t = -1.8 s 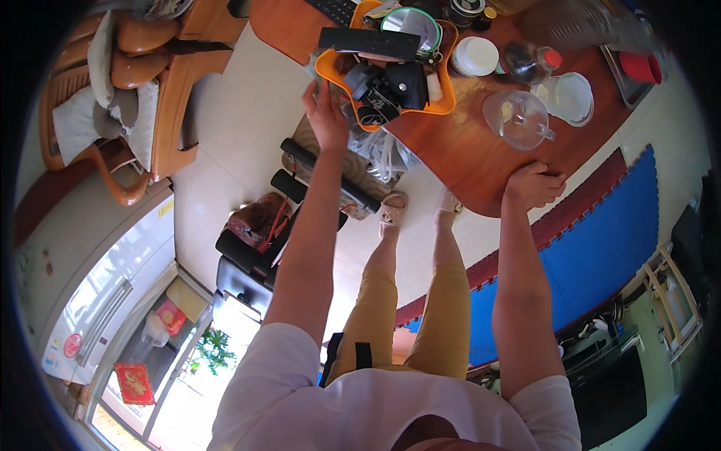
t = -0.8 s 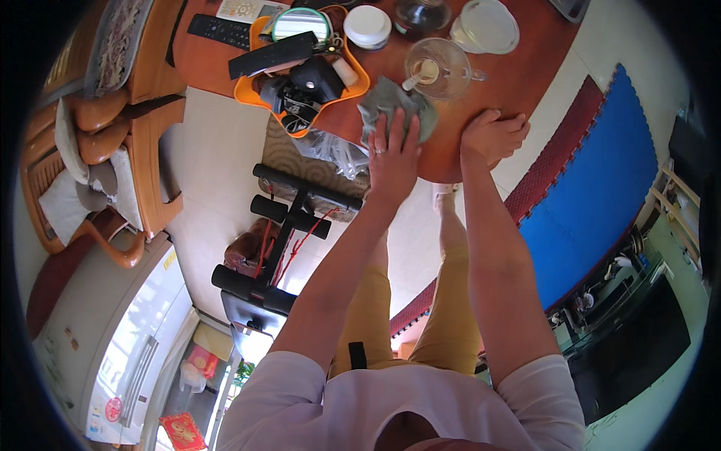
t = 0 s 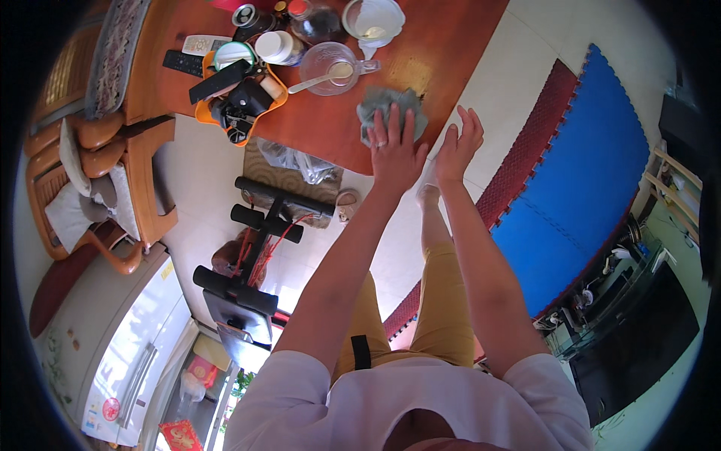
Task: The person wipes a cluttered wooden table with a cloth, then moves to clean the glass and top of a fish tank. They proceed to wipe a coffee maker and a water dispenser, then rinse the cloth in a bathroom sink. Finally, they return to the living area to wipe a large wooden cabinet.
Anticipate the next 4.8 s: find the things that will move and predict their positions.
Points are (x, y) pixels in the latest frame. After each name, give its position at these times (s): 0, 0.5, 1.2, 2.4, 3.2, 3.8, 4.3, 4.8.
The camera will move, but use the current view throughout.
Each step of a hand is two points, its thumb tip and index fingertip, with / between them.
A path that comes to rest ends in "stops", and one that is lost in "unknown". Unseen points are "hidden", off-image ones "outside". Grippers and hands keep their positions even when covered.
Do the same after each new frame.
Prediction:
gray-green cleaning cloth: (391, 113) (415, 68) (430, 20) outside outside outside outside outside
left hand: (424, 145)/(409, 112) (407, 92)/(386, 71) (414, 103)/(386, 75) (413, 113)/(384, 84) (415, 127)/(384, 101) (416, 115)/(390, 89) outside (471, 12)/outside
right hand: (454, 128)/(459, 109) (433, 97)/(427, 69) (422, 41)/(416, 17) outside (495, 6)/outside outside (490, 13)/outside outside

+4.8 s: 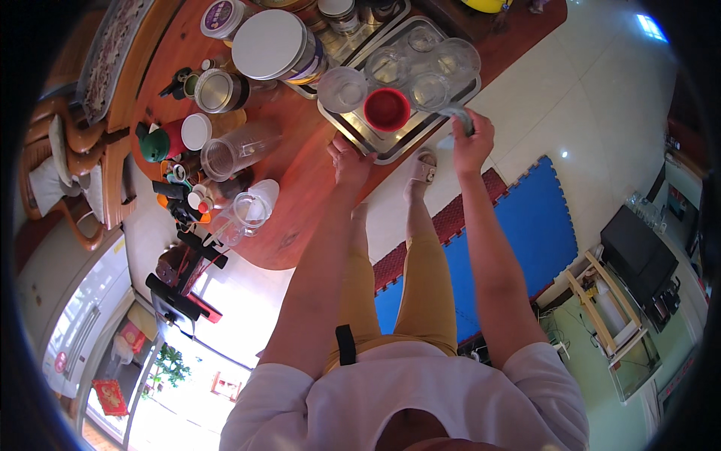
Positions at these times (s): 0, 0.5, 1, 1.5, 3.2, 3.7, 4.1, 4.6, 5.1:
gray-green cleaning cloth: (457, 116) (460, 101) (445, 102) (456, 112) (484, 84) (480, 60) (496, 50) (501, 43) (509, 45)
left hand: (373, 155)/(339, 132) (370, 157)/(338, 135) (367, 161)/(346, 140) (364, 162)/(348, 138) (368, 164)/(330, 140) (352, 167)/(336, 147) (351, 172)/(333, 150) (341, 195)/(327, 192) (492, 90)/(493, 80)
right hand: (453, 119)/(464, 109) (440, 120)/(445, 101) (437, 123)/(437, 113) (461, 92)/(476, 65) (490, 80)/(484, 67) (483, 78)/(475, 60) (485, 72)/(481, 49) (498, 61)/(491, 37) (512, 57)/(506, 37)

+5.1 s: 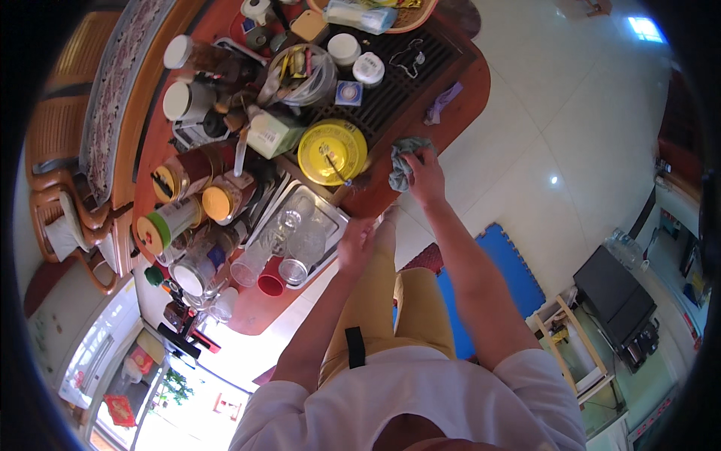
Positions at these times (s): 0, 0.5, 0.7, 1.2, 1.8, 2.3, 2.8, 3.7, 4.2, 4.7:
gray-green cleaning cloth: (407, 161) (478, 159) (474, 112) (466, 102) (433, 41) (398, 63) (421, 54) (457, 48) (431, 35) (404, 57)
small purple wrapper: (443, 103) (440, 103) (416, 127) (403, 141) stops
bent metal wire holder: (408, 58) (408, 58) (408, 58) (408, 58) (396, 68) (383, 93) (384, 101) stops
left hand: (371, 231)/(371, 222) (434, 144)/(445, 122) (415, 167)/(421, 141) (430, 158)/(432, 132) (429, 110)/(408, 87) (417, 129)/(399, 105) (465, 126)/(454, 108) (464, 126)/(456, 94) (469, 122)/(456, 97) (464, 119)/(455, 91)
right hand: (410, 173)/(402, 154) (476, 159)/(489, 148) (469, 120)/(482, 104) (465, 109)/(465, 90) (441, 58)/(433, 38) (399, 81)/(394, 63) (436, 78)/(424, 62) (474, 70)/(460, 52) (439, 59)/(426, 41) (420, 79)/(404, 63)

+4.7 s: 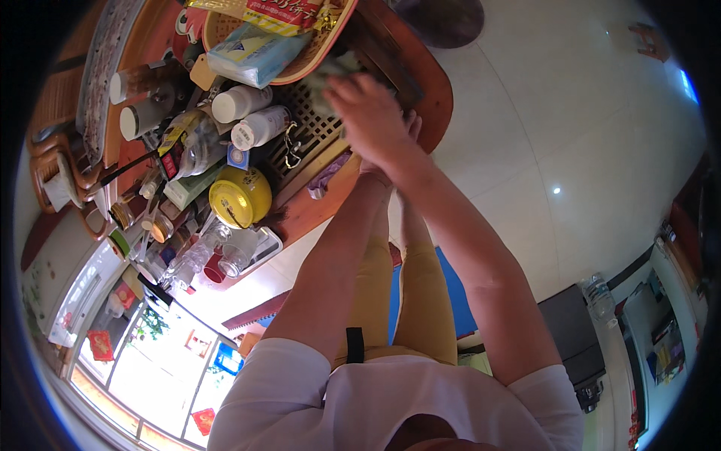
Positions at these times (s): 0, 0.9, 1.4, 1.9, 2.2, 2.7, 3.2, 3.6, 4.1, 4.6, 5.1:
gray-green cleaning cloth: (332, 86) (441, 91) (406, 133) (367, 185) (341, 213) (235, 193) (253, 190) (250, 206) (154, 229) (163, 221) (144, 279)
left hand: (416, 152)/(413, 117) (405, 171)/(414, 149) (339, 203)/(333, 174) (343, 199)/(338, 174) (364, 243)/(342, 209) (259, 199)/(234, 183) (280, 201)/(265, 187) (271, 221)/(255, 203) (165, 222)/(145, 223) (181, 220)/(161, 215) (142, 274)/(136, 280)
right hand: (348, 114)/(331, 94) (436, 123)/(428, 97) (420, 165)/(403, 144) (385, 205)/(369, 197) (350, 217)/(349, 191) (296, 212)/(283, 190) (299, 210)/(283, 187) (283, 217)/(255, 196) (280, 226)/(252, 213) stops

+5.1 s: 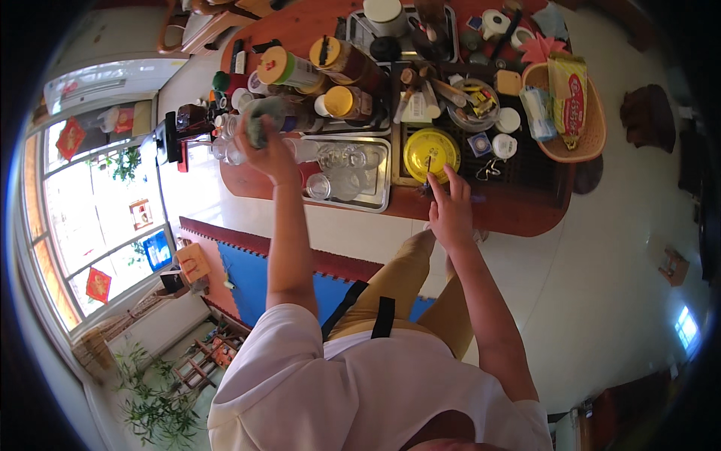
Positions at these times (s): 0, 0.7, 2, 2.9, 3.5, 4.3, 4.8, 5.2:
gray-green cleaning cloth: (264, 120) (262, 114) (460, 206) (481, 230) (545, 190) (559, 209) (527, 245) (547, 369)
large clear jar with silver lid and blue label: (287, 117) (289, 115) (334, 143) (269, 121) (270, 116) (270, 116) (270, 116) hidden
left hand: (269, 114)/(252, 112) (275, 110)/(258, 102) (429, 221)/(424, 183) (279, 124)/(253, 127) (287, 143)/(254, 143) (456, 243)/(473, 214) (461, 231)/(472, 211) (534, 351)/(556, 338)
right hand: (436, 203)/(431, 176) (436, 204)/(431, 175) (466, 208)/(468, 190) (487, 228)/(486, 213) (533, 198)/(544, 189) (552, 215)/(561, 203) (532, 253)/(535, 242) (544, 381)/(550, 370)

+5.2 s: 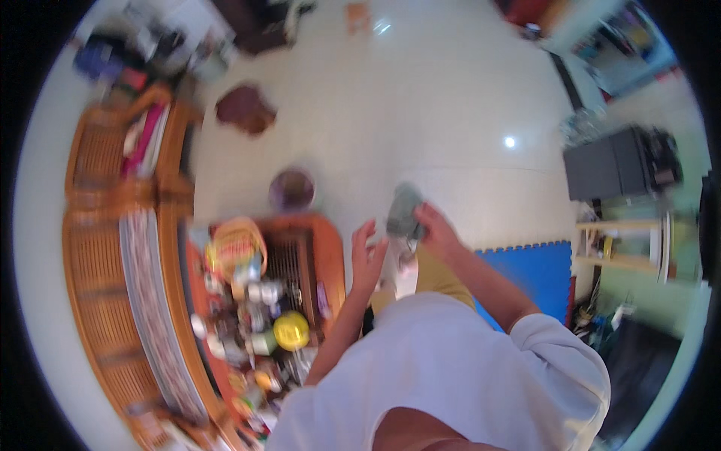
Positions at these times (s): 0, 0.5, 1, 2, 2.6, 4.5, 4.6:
gray-green cleaning cloth: (406, 213) (489, 195) (556, 185) (630, 183) (661, 249) hidden hidden
left hand: (385, 242)/(373, 222) (487, 209)/(478, 184) (550, 181)/(552, 180) (630, 180)/(627, 183) (661, 207)/(665, 207) unknown
right hand: (419, 208)/(409, 204) (494, 199)/(486, 194) (560, 188)/(560, 182) (638, 191)/(631, 177) (665, 257)/(664, 250) unknown

